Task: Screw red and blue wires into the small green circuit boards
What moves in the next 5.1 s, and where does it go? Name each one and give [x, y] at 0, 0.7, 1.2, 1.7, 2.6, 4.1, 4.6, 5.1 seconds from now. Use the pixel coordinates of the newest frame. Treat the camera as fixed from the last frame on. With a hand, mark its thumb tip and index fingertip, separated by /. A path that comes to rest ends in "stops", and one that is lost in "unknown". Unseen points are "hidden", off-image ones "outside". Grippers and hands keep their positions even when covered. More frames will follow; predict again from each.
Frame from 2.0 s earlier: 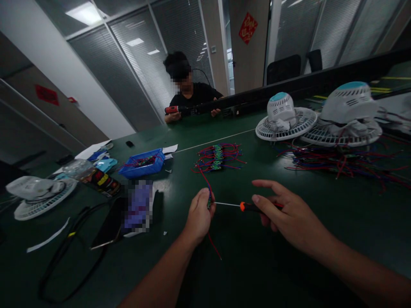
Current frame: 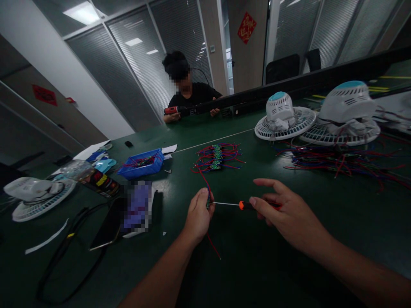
right hand: [249, 196]/[252, 183] [247, 202]/[252, 184] [250, 194]/[248, 188] [248, 197]/[253, 183] [251, 195]/[249, 190] [252, 187]/[250, 185] [249, 193]/[252, 184] [249, 194]/[255, 181]

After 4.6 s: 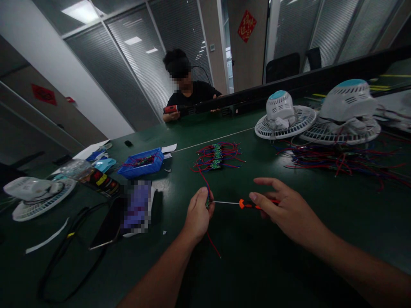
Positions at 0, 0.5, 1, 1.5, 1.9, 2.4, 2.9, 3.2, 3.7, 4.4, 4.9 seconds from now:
orange and black screwdriver: [247, 204] [246, 202] [246, 204] [246, 202] [246, 200] [246, 199] [247, 202] [246, 202] [246, 200] [245, 200] [240, 195]
right hand: [249, 192]/[252, 183] [249, 193]/[255, 180] [256, 185]/[249, 185] [252, 191]/[254, 180] [251, 192]/[255, 179] [251, 193]/[256, 180] [255, 184]/[249, 184] [253, 191]/[251, 185] [251, 191]/[255, 179] [249, 200]/[245, 202] [241, 199]/[238, 197]

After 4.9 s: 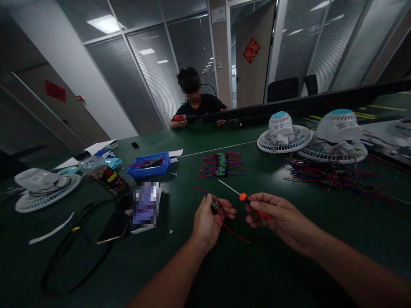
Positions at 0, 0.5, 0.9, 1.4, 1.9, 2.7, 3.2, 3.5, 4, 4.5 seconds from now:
orange and black screwdriver: [247, 199] [225, 194] [229, 191] [239, 203] [237, 207] [245, 196] [264, 177] [260, 179] [319, 153] [330, 151]
small green circuit board with red and blue wires: [215, 206] [216, 206] [223, 201] [233, 211] [232, 213] [231, 204] [221, 176] stops
left hand: [212, 194]/[219, 200] [214, 193]/[218, 196] [219, 194]/[220, 195] [230, 215]/[232, 207] [233, 214]/[237, 212] [227, 207]/[232, 205] [219, 179]/[218, 176] [226, 187]/[224, 187] [243, 218]/[235, 227] [243, 219]/[235, 227]
right hand: [248, 202]/[244, 201] [221, 208]/[227, 211] [229, 205]/[235, 209] [238, 210]/[239, 208] [239, 213]/[239, 208] [247, 202]/[245, 200] [263, 184]/[267, 189] [259, 185]/[264, 192] [312, 161]/[312, 157] [326, 158]/[332, 154]

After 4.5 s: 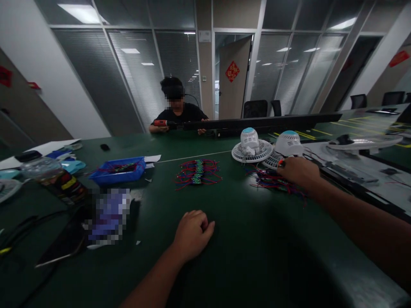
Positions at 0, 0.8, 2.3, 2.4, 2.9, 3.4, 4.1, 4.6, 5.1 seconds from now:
orange and black screwdriver: [282, 163] [219, 209] [218, 211] [218, 211] [221, 215] [221, 213] [217, 207] stops
small green circuit board with red and blue wires: hidden [199, 210] [187, 210] [187, 210] [189, 208] stops
left hand: [212, 223]/[205, 231] [200, 206]/[200, 207] [186, 200]/[191, 213] [186, 200]/[191, 212] [189, 197]/[189, 206] stops
right hand: [279, 168]/[284, 165] [206, 218]/[207, 205] [219, 209]/[219, 218] [219, 209]/[219, 218] [220, 212]/[232, 230] [221, 213]/[231, 229] [224, 191]/[218, 212] [219, 204]/[224, 220] [220, 208]/[221, 218]

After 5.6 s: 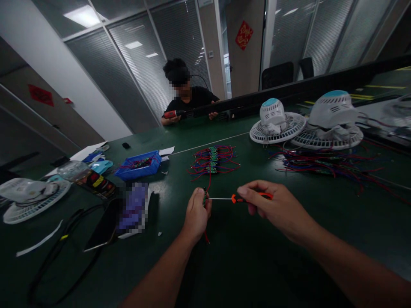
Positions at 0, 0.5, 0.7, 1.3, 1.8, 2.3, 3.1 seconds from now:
right hand: [238, 190]/[238, 197] [237, 197]/[245, 213] [236, 198]/[240, 211] [236, 200]/[236, 203] [243, 191]/[239, 195] [242, 187]/[242, 205] [238, 194]/[241, 196]

